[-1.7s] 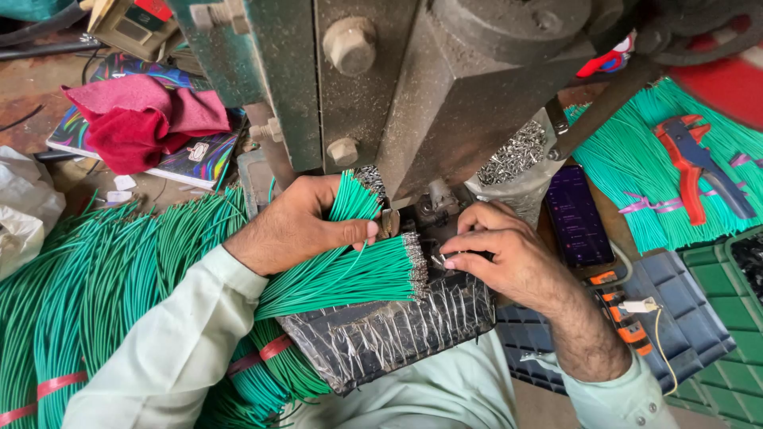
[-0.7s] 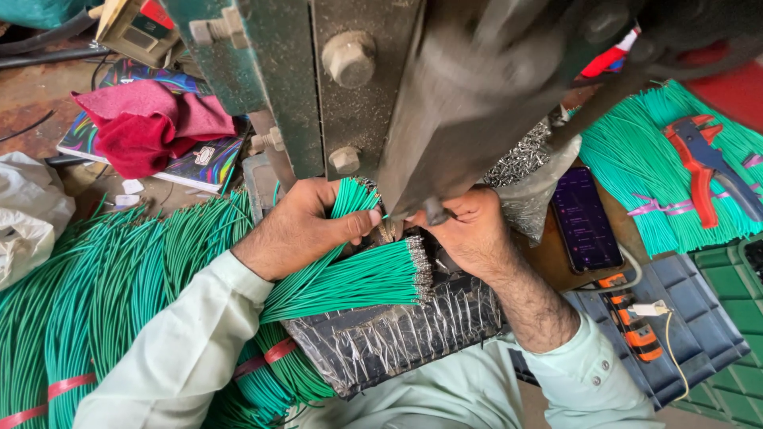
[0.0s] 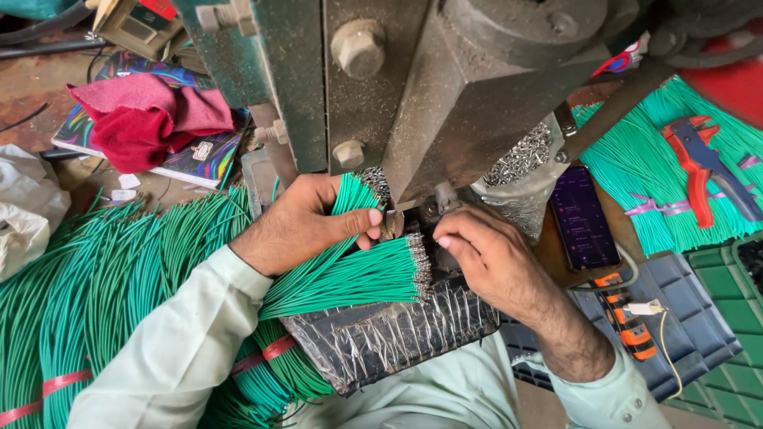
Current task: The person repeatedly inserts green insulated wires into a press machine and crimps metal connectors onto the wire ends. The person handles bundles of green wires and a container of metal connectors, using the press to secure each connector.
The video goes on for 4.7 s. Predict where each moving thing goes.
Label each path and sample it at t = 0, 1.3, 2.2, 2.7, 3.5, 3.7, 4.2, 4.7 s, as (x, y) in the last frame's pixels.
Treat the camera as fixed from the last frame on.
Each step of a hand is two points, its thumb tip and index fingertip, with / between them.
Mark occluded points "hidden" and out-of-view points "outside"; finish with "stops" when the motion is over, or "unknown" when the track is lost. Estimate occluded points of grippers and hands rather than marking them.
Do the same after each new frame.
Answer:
right hand: (443, 241)/(441, 234) (476, 249)/(477, 233) (415, 211)/(416, 213) (469, 268)/(461, 254) (411, 210)/(420, 215) (412, 210)/(422, 215) (466, 183)/(459, 176) (524, 141)/(527, 131)

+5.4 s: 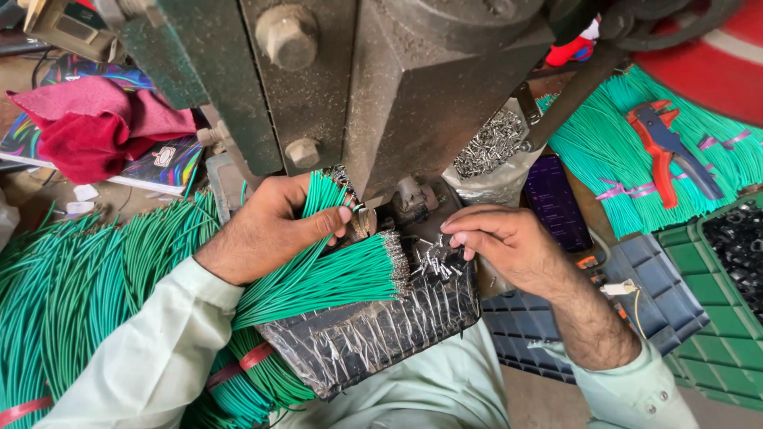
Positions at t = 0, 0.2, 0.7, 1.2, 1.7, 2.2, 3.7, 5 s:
bundle of green wires: (323, 198) (322, 198) (323, 201) (323, 203) (239, 215) (293, 189) (306, 202) (308, 195)
red and blue wire stripper: (665, 145) (665, 145) (665, 145) (665, 145) (665, 145) (690, 149) (396, 275) (663, 115)
left hand: (346, 217)/(345, 221) (346, 218)/(345, 223) (345, 219)/(337, 231) (347, 218)/(333, 234) (267, 234)/(268, 238) (318, 211)/(318, 221) (330, 240)/(334, 235) (331, 218)/(333, 224)
right hand: (459, 236)/(446, 229) (454, 238)/(448, 231) (443, 214)/(435, 206) (400, 210)/(394, 204) (529, 125)/(531, 115) (663, 159)/(651, 143) (453, 253)/(395, 283) (620, 148)/(639, 131)

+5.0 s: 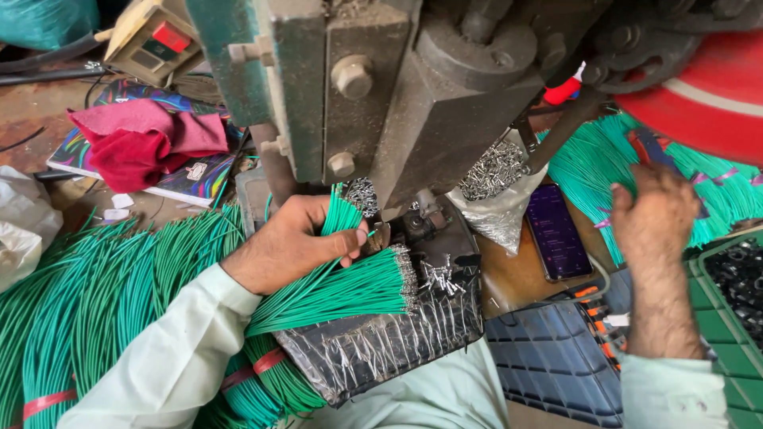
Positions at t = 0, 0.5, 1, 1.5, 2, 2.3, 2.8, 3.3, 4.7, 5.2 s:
right hand: (618, 188)/(634, 173) (454, 265)/(455, 251) (409, 230)/(405, 222) (397, 235)/(398, 228) (396, 233)/(401, 235) (419, 262)/(417, 252) (431, 228)/(425, 224) (396, 236)/(404, 238) (397, 235)/(399, 231) (417, 258)/(412, 247)

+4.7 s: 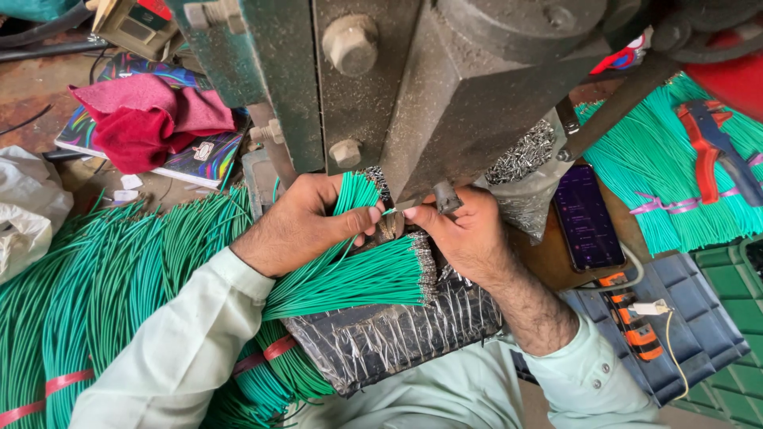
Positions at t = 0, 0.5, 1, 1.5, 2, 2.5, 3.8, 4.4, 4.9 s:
right hand: (413, 214)/(416, 210) (436, 240)/(430, 228) (463, 241)/(462, 235) (468, 214)/(463, 204) (418, 214)/(426, 215) (416, 216)/(422, 218) (411, 214)/(420, 216) (452, 251)/(451, 236) (447, 211)/(439, 205)

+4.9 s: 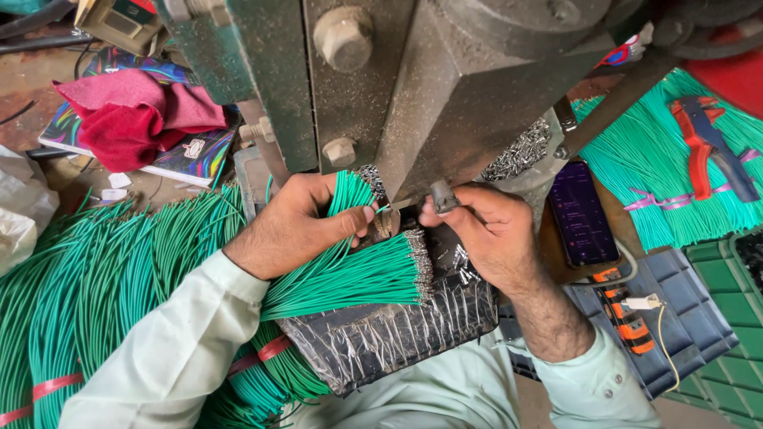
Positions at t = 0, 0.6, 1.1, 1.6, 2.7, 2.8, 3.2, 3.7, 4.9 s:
right hand: (443, 208)/(435, 202) (411, 209)/(415, 213) (464, 253)/(466, 240) (426, 207)/(422, 202) (457, 241)/(459, 236) (452, 224)/(448, 215) (409, 210)/(413, 211) (412, 223)/(410, 217) (410, 203)/(410, 204)

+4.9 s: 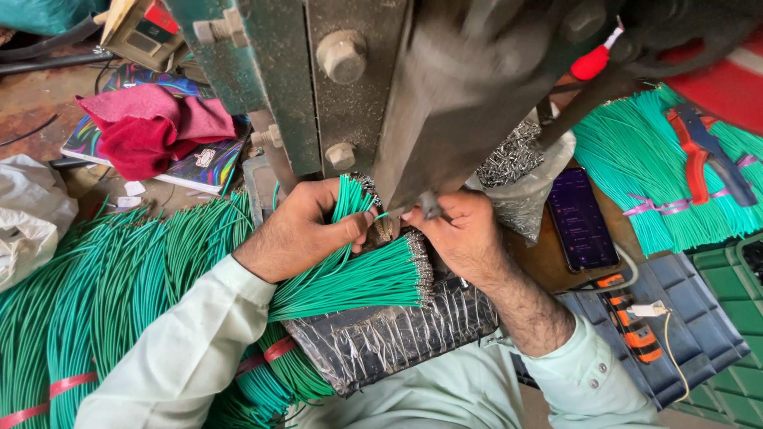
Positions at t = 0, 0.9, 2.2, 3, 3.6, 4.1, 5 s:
right hand: (412, 211)/(412, 212) (443, 224)/(441, 219) (460, 264)/(465, 251) (410, 216)/(417, 220) (448, 253)/(447, 241) (418, 215)/(416, 209) (465, 275)/(457, 260)

